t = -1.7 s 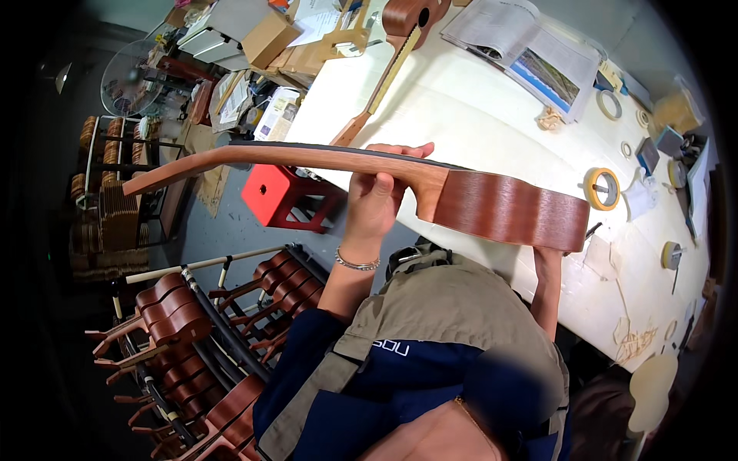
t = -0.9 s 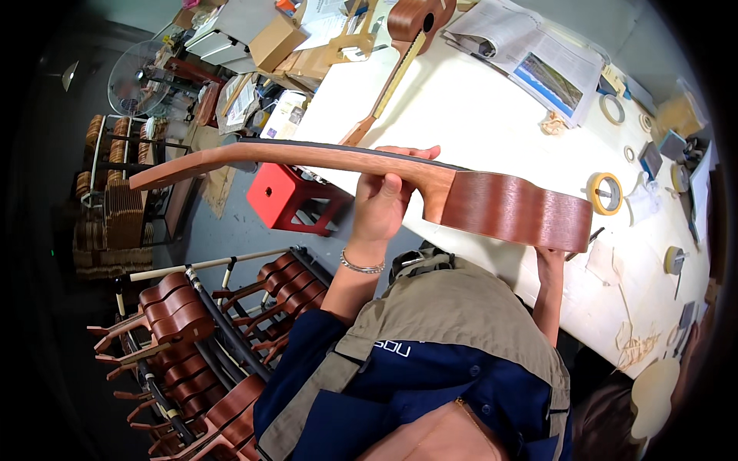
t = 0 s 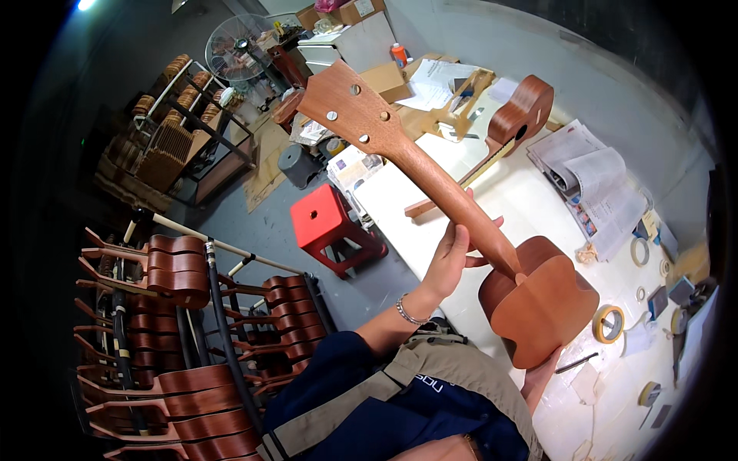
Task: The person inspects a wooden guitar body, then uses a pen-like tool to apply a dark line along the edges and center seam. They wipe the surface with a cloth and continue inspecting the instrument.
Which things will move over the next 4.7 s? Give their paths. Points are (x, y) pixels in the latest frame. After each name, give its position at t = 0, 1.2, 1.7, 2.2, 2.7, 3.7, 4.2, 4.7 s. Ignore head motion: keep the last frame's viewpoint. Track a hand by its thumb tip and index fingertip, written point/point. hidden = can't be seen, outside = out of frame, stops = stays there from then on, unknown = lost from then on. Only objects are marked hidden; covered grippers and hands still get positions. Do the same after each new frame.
brown wooden ukulele: (521, 280) (495, 264) (490, 269) (458, 283) (340, 298) (158, 339) (169, 356) (172, 360)
left hand: (458, 221)/(465, 193) (431, 199)/(474, 206) (420, 213)/(466, 215) (406, 279)/(425, 261) (287, 293)/(278, 275) (90, 316)/(86, 313) (112, 333)/(110, 343) (117, 346)/(103, 362)
right hand: (562, 343)/(556, 327) (522, 334)/(511, 331) (517, 331)/(508, 325) (504, 320)/(486, 330) (494, 296)/(471, 318) (399, 271)/(394, 286) (398, 270)/(393, 283) (393, 272)/(388, 285)

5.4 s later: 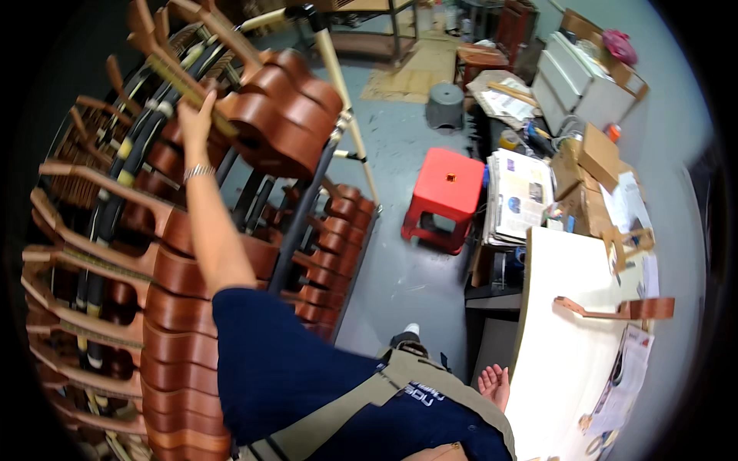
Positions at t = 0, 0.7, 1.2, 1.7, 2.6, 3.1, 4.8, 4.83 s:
brown wooden ukulele: (259, 129) (519, 336) (535, 396) (531, 390) (549, 401) (546, 391) (559, 409) (558, 410)
left hand: (214, 93)/(203, 91) (564, 299)/(565, 304) (590, 372)/(587, 363) (598, 361)/(600, 347) (599, 436)/(625, 392) (599, 371)/(605, 349) (628, 421)/(637, 408) (627, 420)/(635, 410)
right hand: (508, 368)/(495, 366) (542, 416)/(539, 398) outside/(535, 453) outside/(531, 452) (522, 454)/(536, 452) (529, 454)/(547, 455) outside outside/(585, 459)

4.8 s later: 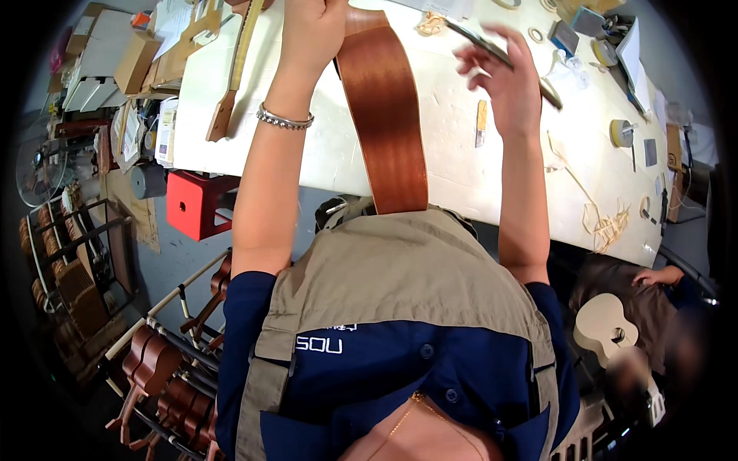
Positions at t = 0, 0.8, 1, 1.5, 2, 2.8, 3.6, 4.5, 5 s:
brown wooden ukulele: (379, 96) (381, 96) (393, 102) (422, 105) stops
brown touch-up pen: (503, 61) (620, 110) (469, 181) (449, 199) stops
left hand: outside outside outside outside outside/(450, 2) outside outside/(446, 1) stops
right hand: (502, 46)/(483, 42) (609, 80)/(596, 90) (451, 168)/(440, 149) (419, 185)/(419, 175) (420, 181)/(421, 172) stops

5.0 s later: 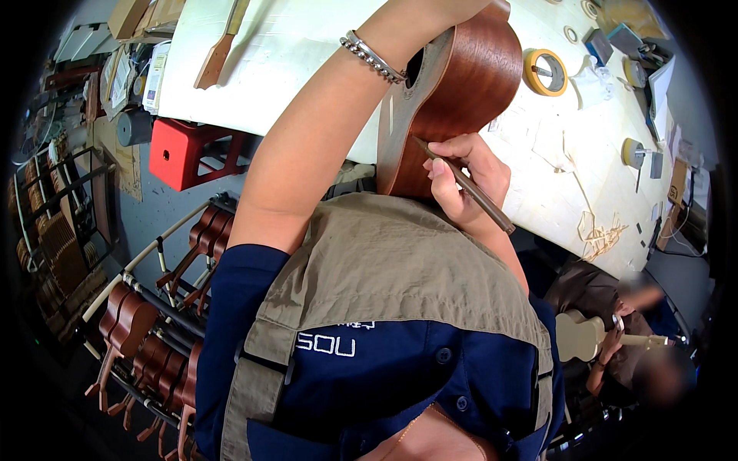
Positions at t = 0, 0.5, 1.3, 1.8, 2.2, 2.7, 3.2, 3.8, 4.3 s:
brown wooden ukulele: (452, 83) (451, 83) (411, 74) (430, 86) stops
brown touch-up pen: (465, 184) (466, 185) (517, 208) (486, 222) stops
right hand: (435, 160)/(437, 148) (436, 162)/(439, 152) (503, 189)/(503, 169) (461, 204)/(467, 186) (458, 199)/(460, 187) stops

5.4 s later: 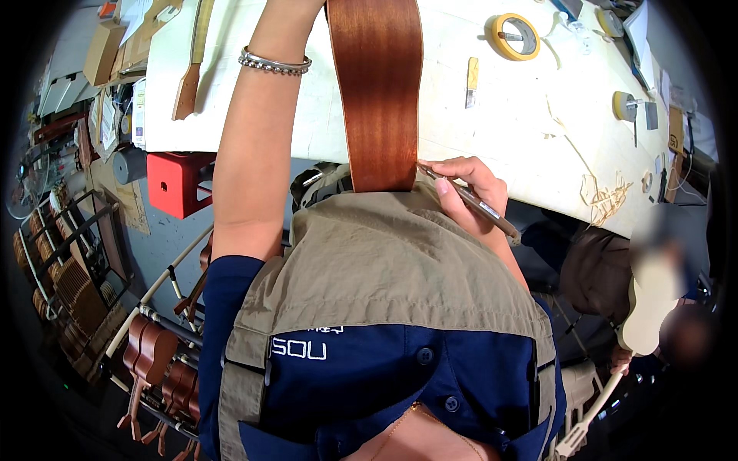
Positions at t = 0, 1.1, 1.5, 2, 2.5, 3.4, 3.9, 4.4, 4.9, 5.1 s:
brown wooden ukulele: (378, 78) (379, 79) (378, 79) (378, 79) (377, 79) (376, 80) (376, 80) (370, 78) (317, 73) (275, 107)
brown touch-up pen: (470, 201) (471, 191) (470, 191) (471, 191) (470, 191) (470, 191) (472, 191) (457, 152) (513, 157) (508, 157)
left hand: outside outside outside outside outside outside outside outside outside (144, 70)/(160, 71)
right hand: (436, 180)/(435, 170) (439, 172)/(436, 160) (438, 172)/(437, 160) (438, 172)/(436, 162) (437, 173)/(434, 161) (439, 171)/(437, 161) (444, 171)/(441, 159) (414, 145)/(437, 134) (486, 132)/(490, 130) (490, 128)/(488, 129)

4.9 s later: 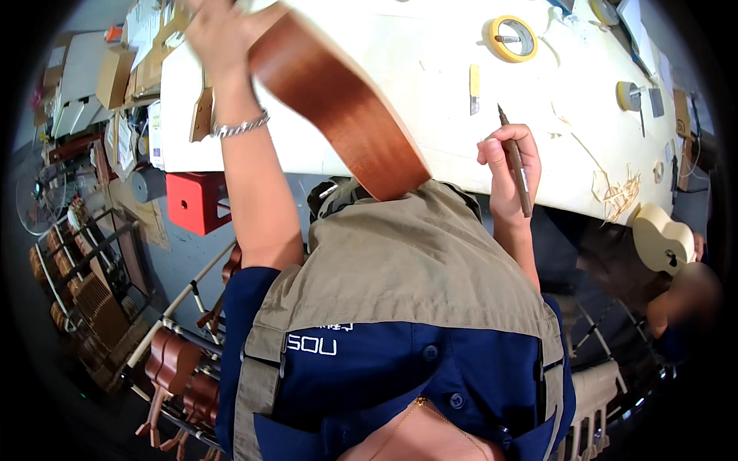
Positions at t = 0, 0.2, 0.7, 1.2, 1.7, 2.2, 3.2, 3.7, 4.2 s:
brown wooden ukulele: (325, 92) (288, 125) (271, 163) (251, 204) (280, 208) (281, 202) stops
brown touch-up pen: (515, 161) (512, 162) (478, 158) (447, 211) (401, 268) (398, 270) (404, 259) stops
left hand: (199, 6)/(214, 7) (161, 94)/(175, 94) (180, 188)/(193, 175) (162, 143)/(154, 132) (191, 169)/(183, 163) (189, 164)/(182, 157) (193, 153)/(182, 143) stops
right hand: (487, 139)/(491, 137) (492, 134)/(491, 135) (465, 134)/(441, 122) (420, 215)/(402, 197) (376, 283)/(352, 273) (370, 281)/(351, 276) (370, 272)/(355, 265) stops

